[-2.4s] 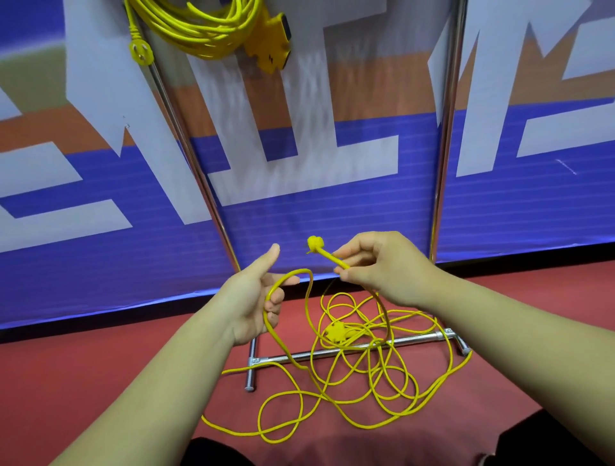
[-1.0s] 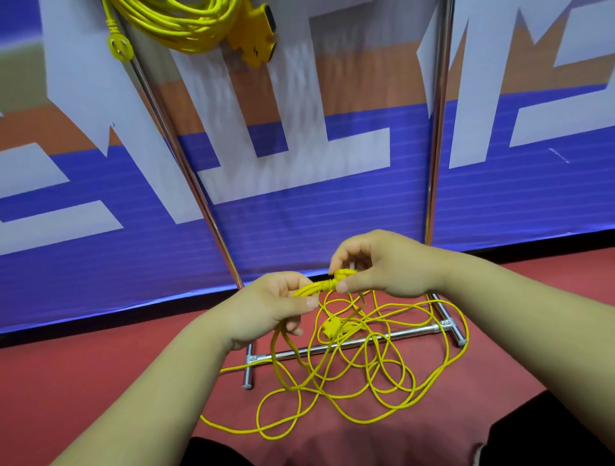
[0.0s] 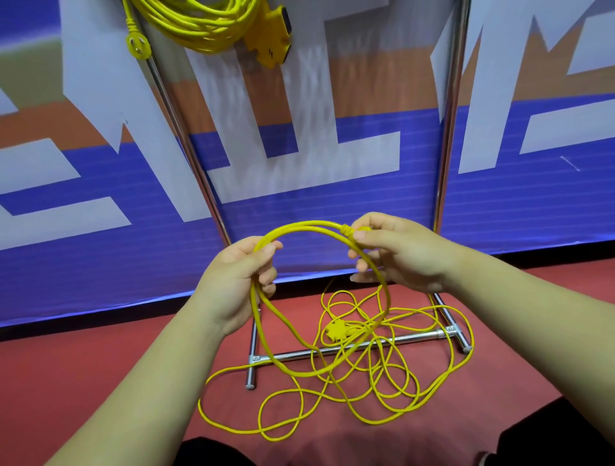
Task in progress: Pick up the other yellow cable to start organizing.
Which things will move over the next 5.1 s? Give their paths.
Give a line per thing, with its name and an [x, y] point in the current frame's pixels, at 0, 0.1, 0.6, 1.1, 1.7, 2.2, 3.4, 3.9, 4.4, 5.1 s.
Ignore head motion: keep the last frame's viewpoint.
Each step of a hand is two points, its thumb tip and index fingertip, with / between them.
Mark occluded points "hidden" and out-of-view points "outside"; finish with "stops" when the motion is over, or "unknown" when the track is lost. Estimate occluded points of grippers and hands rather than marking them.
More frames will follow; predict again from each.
yellow extension cable: [338, 336] [338, 336] [340, 338] [342, 336] [339, 334] [337, 335] [319, 341] [295, 334] [275, 328] [312, 352]
left hand: [280, 248]/[282, 249] [283, 260]/[288, 260] [298, 272]/[313, 273] [305, 274]/[297, 283] [272, 257]/[287, 265] [309, 272]/[318, 247] [254, 239]/[260, 231] unknown
right hand: [352, 237]/[353, 239] [359, 221]/[362, 225] [354, 251]/[357, 248] [373, 219]/[369, 233] [373, 232]/[374, 241] [356, 245]/[355, 238] [345, 258]/[364, 242] [290, 352]/[309, 331] [293, 329]/[305, 321] [344, 282]/[348, 267]

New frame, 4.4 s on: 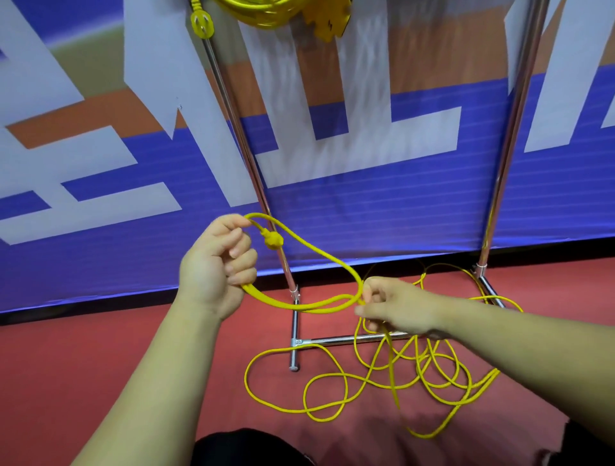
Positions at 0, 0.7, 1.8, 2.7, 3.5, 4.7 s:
yellow extension cable: [341, 309] [382, 335] [422, 333] [399, 331] [346, 331] [362, 340]
left hand: [243, 234]/[247, 226] [270, 242]/[292, 234] [372, 276]/[369, 264] [332, 243]/[341, 220] [277, 216]/[289, 198] [290, 271]/[312, 269]
right hand: [355, 312]/[368, 305] [412, 265]/[418, 249] [398, 277]/[397, 262] [414, 255]/[420, 247] [373, 302]/[370, 280] [391, 290]/[395, 285]

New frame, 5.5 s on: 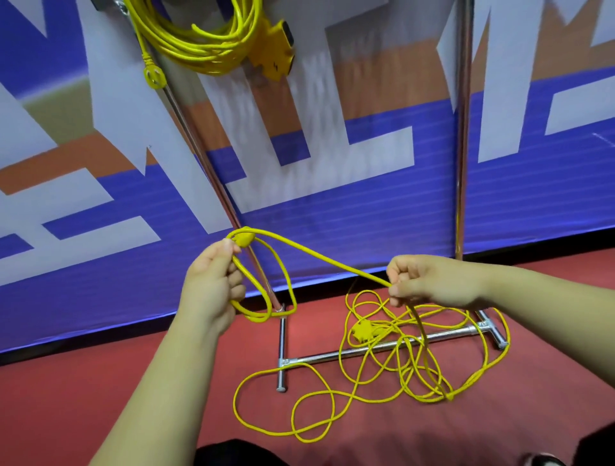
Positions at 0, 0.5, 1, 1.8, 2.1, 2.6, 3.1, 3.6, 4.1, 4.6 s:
yellow extension cable: [357, 336] [361, 339] [363, 340] [362, 341] [364, 338] [334, 333] [316, 323] [319, 350] [340, 347] [348, 341]
left hand: [230, 240]/[243, 252] [243, 274]/[250, 254] [294, 275]/[309, 257] [333, 280]/[341, 256] [341, 274]/[348, 248] [287, 248]/[291, 224] [223, 257]/[224, 236] [296, 286]/[297, 267] [294, 260]/[304, 271] [226, 248]/[232, 240]
right hand: [386, 293]/[393, 287] [398, 271]/[397, 272] [386, 255]/[380, 258] [346, 248]/[351, 241] [348, 241]/[354, 238] [348, 328]/[355, 308] [363, 353]/[367, 340] [328, 285]/[330, 279] [350, 269]/[360, 257] [382, 298]/[382, 287]

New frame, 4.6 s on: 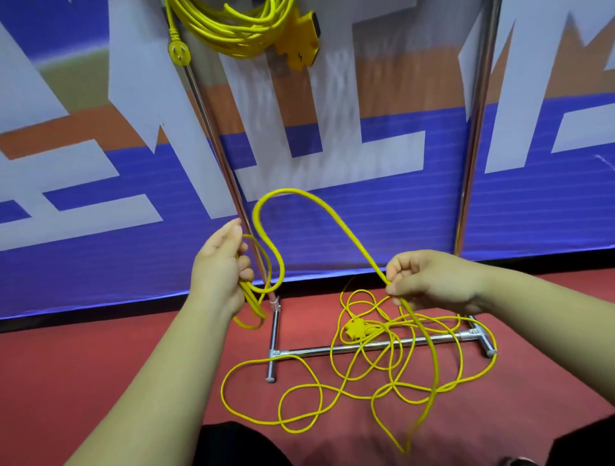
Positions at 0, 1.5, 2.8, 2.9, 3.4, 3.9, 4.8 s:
yellow extension cable: [351, 331] [365, 340] [341, 344] [341, 342] [348, 347] [348, 342] [352, 347]
left hand: [237, 231]/[243, 223] [355, 265]/[343, 234] [295, 255]/[310, 224] [297, 255]/[312, 226] [326, 272]/[331, 223] [309, 254]/[321, 221] [321, 259]/[341, 239]
right hand: [388, 293]/[388, 282] [369, 244]/[368, 244] [348, 242]/[346, 235] [359, 228]/[348, 227] [354, 238]/[355, 242] [367, 238]/[359, 233] [362, 242]/[353, 237]

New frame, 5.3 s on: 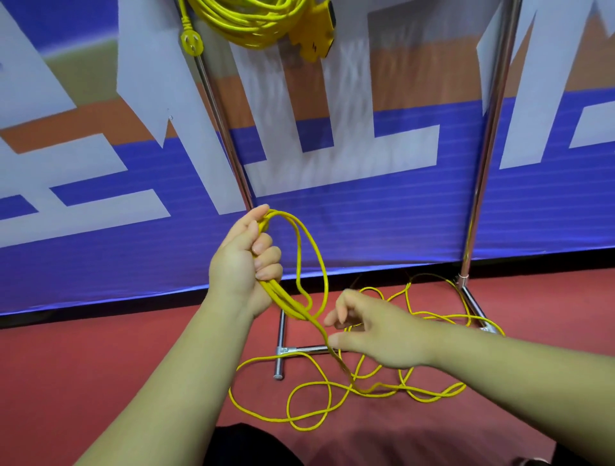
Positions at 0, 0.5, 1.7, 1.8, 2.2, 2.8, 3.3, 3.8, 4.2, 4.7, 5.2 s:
yellow extension cable: [322, 325] [317, 320] [365, 320] [366, 320] [373, 324] [370, 315] [369, 322] [369, 323] [387, 324] [373, 321] [362, 309]
left hand: [258, 224]/[268, 209] [212, 226]/[219, 220] [270, 225]/[278, 222] [288, 235]/[284, 222] [355, 262]/[359, 233] [285, 218]/[298, 228] [265, 246]/[273, 232] [295, 263]/[304, 250] [346, 264]/[354, 238] [340, 241]/[348, 232] [332, 245]/[336, 228]
right hand: [331, 340]/[346, 321] [364, 346]/[375, 335] [407, 268]/[410, 264] [406, 259]/[408, 253] [385, 267]/[385, 263] [397, 274]/[403, 267] [413, 246]/[409, 241] [425, 221]/[420, 216] [415, 237]/[413, 232] [373, 253]/[369, 252] [363, 274]/[355, 269]

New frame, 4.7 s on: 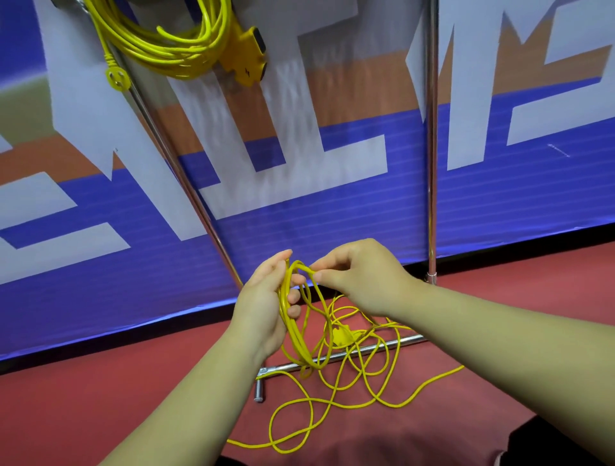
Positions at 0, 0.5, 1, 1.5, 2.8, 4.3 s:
yellow extension cable: [322, 341] [309, 330] [300, 344] [301, 349] [272, 345] [296, 325]
left hand: [286, 263]/[294, 252] [277, 268]/[279, 250] [266, 286]/[272, 263] [253, 280]/[262, 263] [218, 256]/[228, 245] [229, 249]/[236, 254]
right hand: [315, 273]/[311, 272] [306, 295]/[298, 291] [310, 305]/[312, 235] [302, 273]/[298, 236] [309, 345]/[320, 324] [345, 298]/[344, 294]

